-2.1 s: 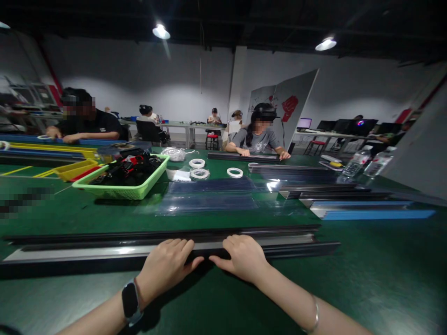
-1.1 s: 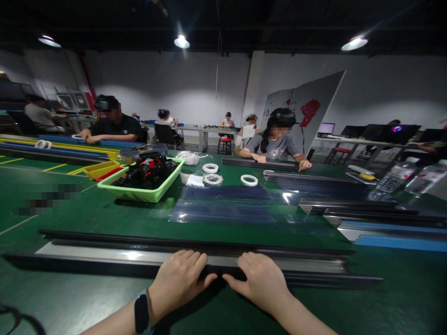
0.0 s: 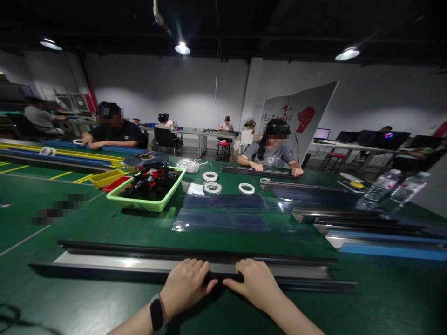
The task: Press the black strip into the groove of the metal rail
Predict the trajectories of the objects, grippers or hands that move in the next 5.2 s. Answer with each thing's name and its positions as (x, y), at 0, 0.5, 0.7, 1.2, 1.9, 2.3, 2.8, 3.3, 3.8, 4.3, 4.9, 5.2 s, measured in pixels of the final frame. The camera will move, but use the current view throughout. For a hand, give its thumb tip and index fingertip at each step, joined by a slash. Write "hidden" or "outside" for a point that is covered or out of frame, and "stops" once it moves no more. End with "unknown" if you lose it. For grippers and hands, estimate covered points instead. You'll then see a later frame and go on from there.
left hand: (212, 280)/(205, 276) (213, 279)/(204, 276) (213, 280)/(205, 276) (213, 280)/(205, 277) (218, 281)/(210, 276) (227, 283)/(221, 277) (227, 281)/(219, 276) (228, 281)/(219, 277) (228, 283)/(217, 279) stops

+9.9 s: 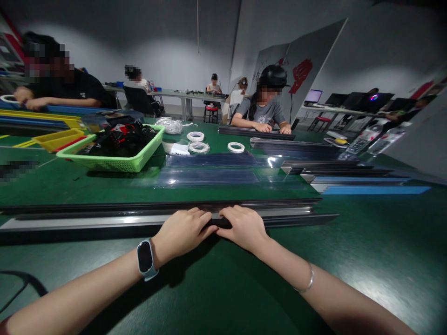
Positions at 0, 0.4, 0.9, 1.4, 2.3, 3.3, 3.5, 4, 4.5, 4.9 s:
right hand: (218, 228)/(223, 219) (218, 228)/(223, 218) (217, 228)/(223, 220) (216, 228)/(223, 219) (215, 227)/(219, 211) (215, 228)/(220, 216) (215, 228)/(219, 210) (215, 229)/(220, 212) (214, 231)/(222, 214) (214, 232)/(222, 215)

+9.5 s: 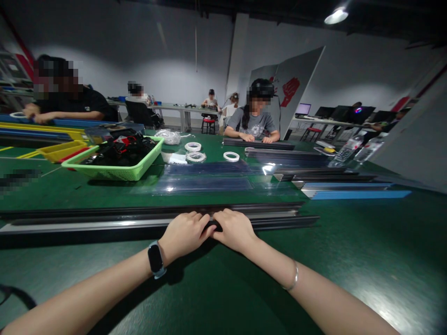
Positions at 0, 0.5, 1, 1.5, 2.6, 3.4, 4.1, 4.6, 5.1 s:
left hand: (213, 227)/(205, 226) (213, 228)/(206, 227) (213, 227)/(206, 227) (213, 227)/(206, 228) (212, 228)/(206, 227) (214, 228)/(211, 220) (213, 227)/(209, 225) (213, 228)/(207, 227) (211, 229)/(203, 227)
right hand: (214, 229)/(216, 223) (214, 229)/(217, 224) (214, 230)/(217, 224) (214, 230)/(218, 224) (214, 229)/(219, 223) (213, 231)/(213, 213) (213, 231)/(214, 221) (211, 231)/(216, 225) (211, 232)/(221, 226)

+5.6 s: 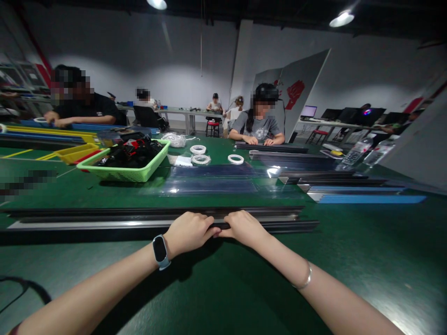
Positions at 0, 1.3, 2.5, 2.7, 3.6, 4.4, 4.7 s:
left hand: (217, 230)/(209, 230) (217, 230)/(208, 230) (218, 230)/(208, 230) (218, 230)/(209, 229) (219, 229)/(217, 223) stops
right hand: (215, 234)/(229, 227) (217, 233)/(229, 226) (218, 233)/(227, 225) (218, 234)/(226, 225) (227, 230)/(232, 224) stops

